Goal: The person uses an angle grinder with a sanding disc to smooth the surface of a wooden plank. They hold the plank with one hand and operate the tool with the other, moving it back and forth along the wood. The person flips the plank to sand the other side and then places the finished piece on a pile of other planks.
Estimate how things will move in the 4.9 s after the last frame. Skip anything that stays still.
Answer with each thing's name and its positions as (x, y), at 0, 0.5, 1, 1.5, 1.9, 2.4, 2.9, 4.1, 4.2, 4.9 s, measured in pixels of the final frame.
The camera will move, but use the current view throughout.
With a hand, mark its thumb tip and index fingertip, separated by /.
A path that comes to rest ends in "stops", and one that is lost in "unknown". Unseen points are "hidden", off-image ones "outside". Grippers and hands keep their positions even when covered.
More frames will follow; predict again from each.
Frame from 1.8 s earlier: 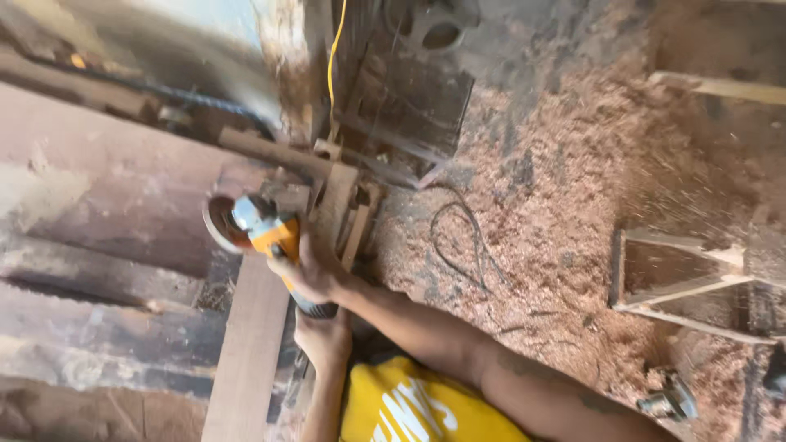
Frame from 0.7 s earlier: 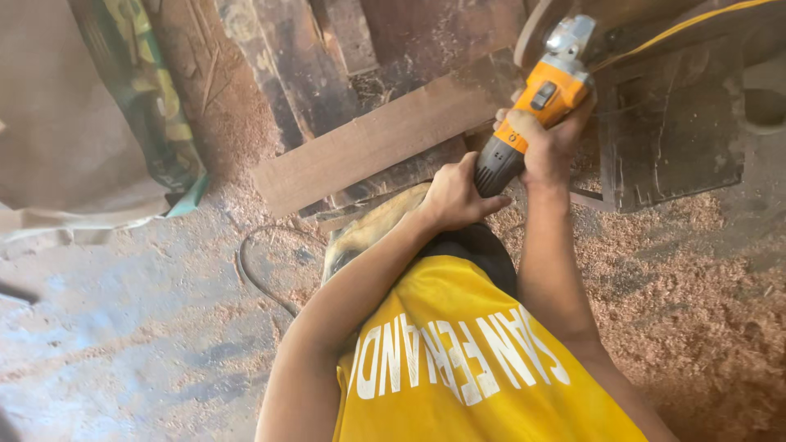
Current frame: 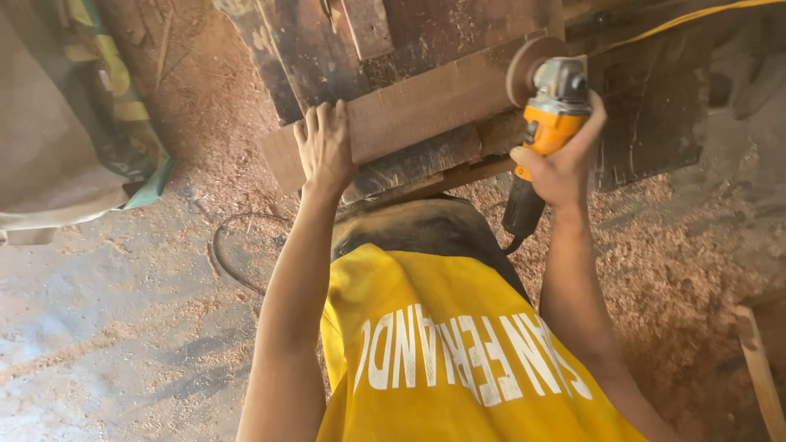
orange angle grinder: (549, 126) (488, 120) (491, 143) (503, 136) (449, 121) (552, 100) (524, 95) (490, 114) (517, 114) (439, 130)
light wooden plank: (411, 113) (405, 119) (415, 135) (424, 107) (430, 102) (437, 98) (443, 98) (448, 88) (447, 89) (444, 65)
left hand: (340, 160)/(336, 101) (341, 160)/(342, 97) (363, 182)/(347, 122) (368, 161)/(351, 97) (378, 146)/(355, 105) (380, 141)/(358, 101) (380, 136)/(360, 100) (369, 126)/(352, 95) (369, 127)/(352, 95) (363, 122)/(349, 90)
right hand: (521, 150)/(583, 98) (472, 143)/(520, 87) (475, 164)/(523, 114) (484, 158)/(533, 108) (447, 148)/(477, 89) (532, 122)/(582, 74) (507, 113)/(560, 70) (476, 137)/(524, 87) (499, 135)/(551, 93) (433, 154)/(470, 100)

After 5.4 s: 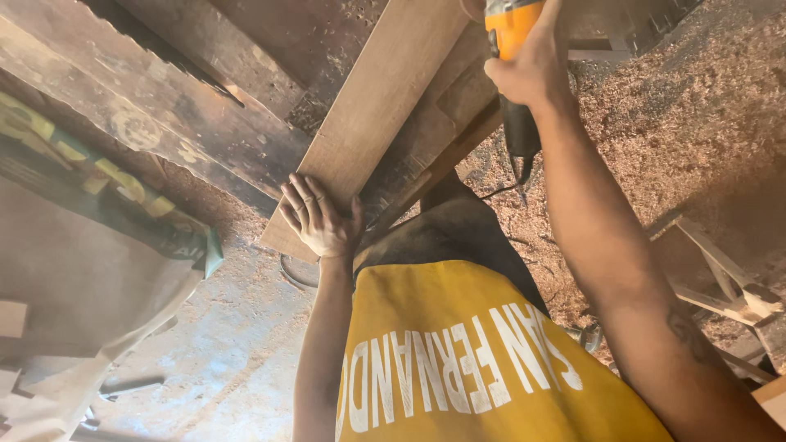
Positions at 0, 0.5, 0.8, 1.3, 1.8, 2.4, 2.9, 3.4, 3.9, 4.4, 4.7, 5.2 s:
orange angle grinder: (513, 43) (477, 92) (536, 34) (467, 69) (519, 20) outside (404, 59) (400, 78) outside (412, 153) (472, 76) (424, 125)
light wooden plank: (375, 98) (379, 91) (380, 95) (382, 93) (391, 83) (395, 64) (330, 120) (351, 118) (384, 81) (380, 72) (378, 83) (363, 85)
left hand: (352, 191)/(303, 173) (352, 191)/(304, 173) (358, 192)/(303, 172) (356, 193)/(305, 172) (360, 192)/(311, 169) (359, 181)/(310, 154) (333, 201)/(279, 184) (350, 209)/(300, 186) (354, 199)/(303, 177) (339, 198)/(302, 178) (343, 200)/(304, 180) (335, 199)/(303, 179)
right hand: (498, 64)/outside (475, 120)/(503, 45) (514, 59)/outside (467, 101)/(489, 20) (505, 52)/outside (503, 8)/outside (419, 94)/(423, 8) (413, 112)/(417, 26) (485, 21)/outside (427, 174)/(422, 106) (473, 107)/(497, 26) (432, 149)/(447, 74)

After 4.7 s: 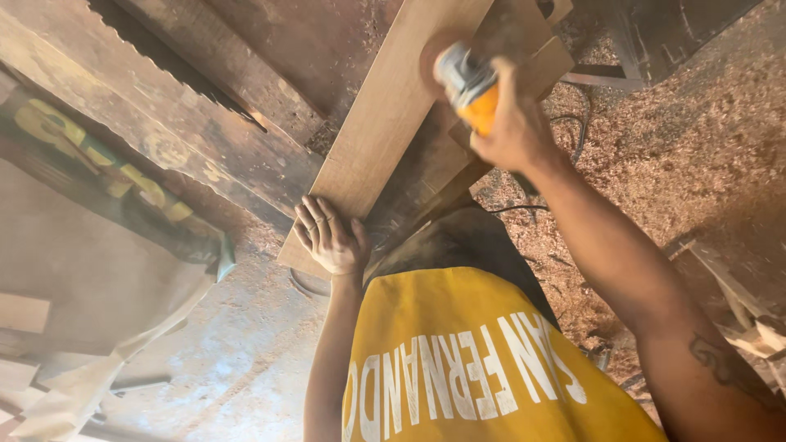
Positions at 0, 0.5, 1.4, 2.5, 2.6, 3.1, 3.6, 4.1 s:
orange angle grinder: (476, 104) (431, 148) (411, 114) (588, 122) (594, 120) (588, 108) (522, 135) (449, 156)
light wooden plank: (388, 108) (374, 110) (383, 103) (348, 68) (330, 96) (377, 180) (383, 161) (367, 142)
left hand: (353, 217)/(316, 197) (345, 215)/(315, 196) (342, 216)/(318, 194) (386, 100)/(300, 37) (348, 75)/(241, 35) (322, 207)/(346, 233) (350, 231)/(288, 201) (344, 207)/(289, 181)
right hand: (477, 133)/(500, 60) (438, 171)/(453, 103) (428, 140)/(428, 59) (565, 141)/(612, 98) (569, 137)/(619, 94) (565, 131)/(619, 66) (506, 159)/(540, 103) (440, 179)/(456, 119)

